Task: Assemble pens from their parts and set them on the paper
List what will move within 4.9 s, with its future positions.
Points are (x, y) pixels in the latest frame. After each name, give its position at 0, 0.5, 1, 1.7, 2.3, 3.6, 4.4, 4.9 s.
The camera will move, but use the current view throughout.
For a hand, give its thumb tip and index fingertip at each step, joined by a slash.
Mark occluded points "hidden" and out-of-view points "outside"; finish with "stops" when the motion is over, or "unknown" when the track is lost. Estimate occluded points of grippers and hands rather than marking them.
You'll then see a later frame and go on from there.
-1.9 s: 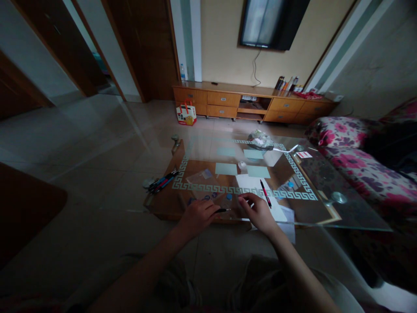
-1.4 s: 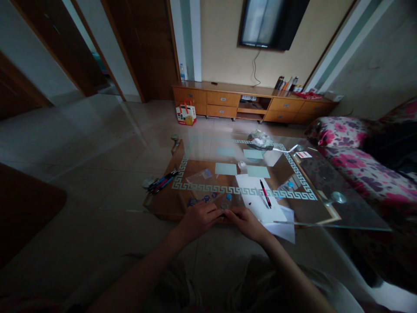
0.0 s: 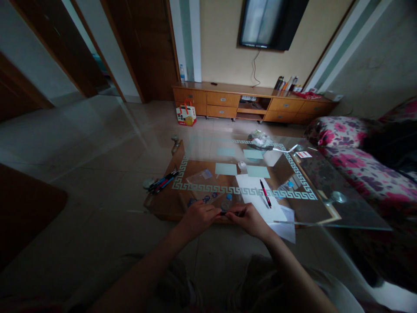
short black pen tip piece: (226, 213) (226, 213) (226, 213) (227, 213) (228, 213) (234, 201) (255, 202) (255, 203)
black pen grip tube: (222, 213) (223, 213) (222, 214) (223, 214) (224, 213) (222, 206) stops
right hand: (228, 214)/(227, 220) (228, 214)/(227, 219) (229, 214)/(227, 218) (230, 214)/(227, 217) (231, 215)/(227, 215) (239, 203)/(236, 198) (259, 203)/(254, 198) (259, 205)/(254, 200)

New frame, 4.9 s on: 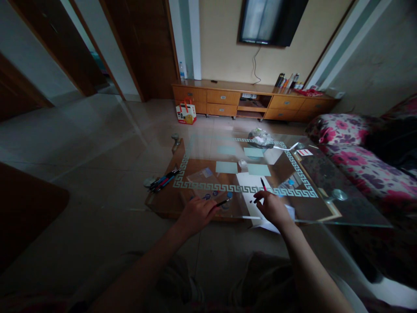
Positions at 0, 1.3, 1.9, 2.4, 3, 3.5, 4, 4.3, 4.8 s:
red pen barrel: (215, 206) hidden (221, 217) stops
black pen grip tube: (222, 203) (226, 214) hidden hidden hidden (227, 213) stops
left hand: (217, 209)/(216, 208) (222, 217)/(219, 215) stops
right hand: (260, 203)/(255, 198) (230, 210)/(230, 227) (230, 215)/(232, 228) (230, 216)/(231, 229) (229, 217)/(226, 222) (229, 217)/(225, 215) (230, 213)/(232, 227) (229, 214)/(230, 222) (229, 218)/(231, 215)

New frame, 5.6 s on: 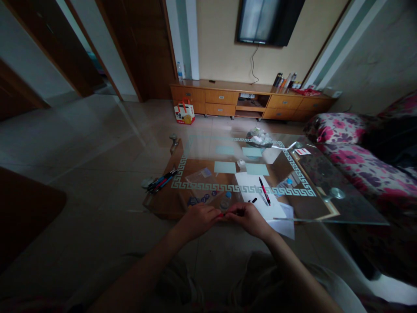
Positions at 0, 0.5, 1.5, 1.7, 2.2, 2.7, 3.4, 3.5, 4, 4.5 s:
left hand: (220, 218)/(218, 217) (220, 218)/(219, 216) (220, 217)/(217, 217) (220, 218)/(218, 217) (220, 218)/(219, 217) (220, 218)/(218, 217) (219, 217)/(218, 217) (219, 217)/(218, 216) (220, 216)/(224, 208) (218, 213)/(222, 208)
right hand: (226, 216)/(227, 218) (227, 216)/(228, 213) (229, 208)/(227, 216) (228, 211)/(230, 221) (228, 212)/(227, 215) (228, 212)/(226, 214) (228, 212)/(227, 214) (228, 212)/(227, 213) (230, 215)/(230, 205) (235, 205)/(235, 199)

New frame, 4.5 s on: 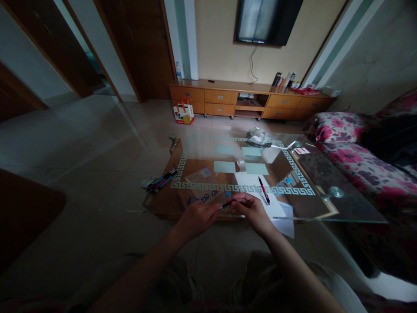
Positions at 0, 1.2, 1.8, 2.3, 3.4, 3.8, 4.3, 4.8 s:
black pen grip tube: (229, 203) (253, 191) (258, 199) stops
thin white pen refill: (223, 207) (222, 205) (223, 205) (223, 205) (220, 199) stops
tiny metal pen spring: hidden (228, 202) (229, 202) (229, 202) (225, 195) (224, 199) (226, 199) (237, 196)
right hand: (234, 204)/(233, 198) (257, 190)/(257, 188) (262, 200)/(258, 197) (263, 201)/(257, 196) (235, 208)/(229, 197) (230, 214)/(224, 198) (230, 211)/(226, 199) (237, 201)/(236, 194)

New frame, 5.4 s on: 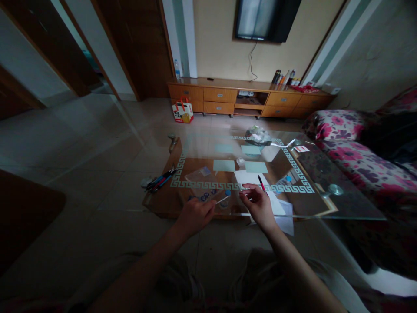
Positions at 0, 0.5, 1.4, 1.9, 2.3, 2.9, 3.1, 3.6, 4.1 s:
thin white pen refill: (222, 200) (223, 200) (222, 200) (216, 193) (218, 194) (221, 197) (222, 198) (228, 199) (238, 199)
left hand: (212, 209)/(215, 206) (213, 209)/(215, 206) (213, 209)/(215, 206) (211, 203)/(213, 201) (217, 200)/(221, 201) (222, 203)/(223, 200) (223, 204)/(223, 200) (223, 205)/(225, 205) (221, 204)/(223, 206)
right hand: (243, 194)/(245, 187) (246, 199)/(243, 193) (248, 199)/(244, 193) (242, 197)/(237, 193) (231, 204)/(227, 196) (227, 210)/(221, 198) (227, 209)/(222, 198) (232, 203)/(230, 191) (238, 207)/(238, 191)

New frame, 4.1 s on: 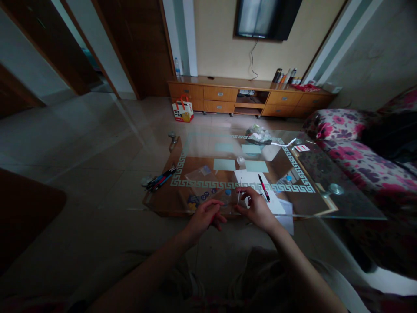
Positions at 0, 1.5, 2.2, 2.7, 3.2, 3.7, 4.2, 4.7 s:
red pen barrel: (215, 218) (215, 207) (215, 204) (219, 198) (223, 195) (228, 193) (233, 190) (226, 193)
thin white pen refill: (238, 198) (229, 203) hidden hidden (248, 196) (246, 198) (237, 201) (235, 200)
left hand: (221, 203)/(223, 205) (216, 203)/(218, 200) (214, 200)/(217, 200) (218, 192)/(218, 192) (240, 194)/(238, 188) (239, 197)/(235, 185) (239, 213)/(237, 188) (232, 206)/(230, 187)
right hand: (238, 206)/(238, 190) (232, 206)/(225, 199) (223, 215)/(216, 209) (230, 214)/(224, 206) (254, 199)/(252, 192) (258, 197)/(256, 191) (240, 208)/(236, 201) (240, 208)/(235, 197)

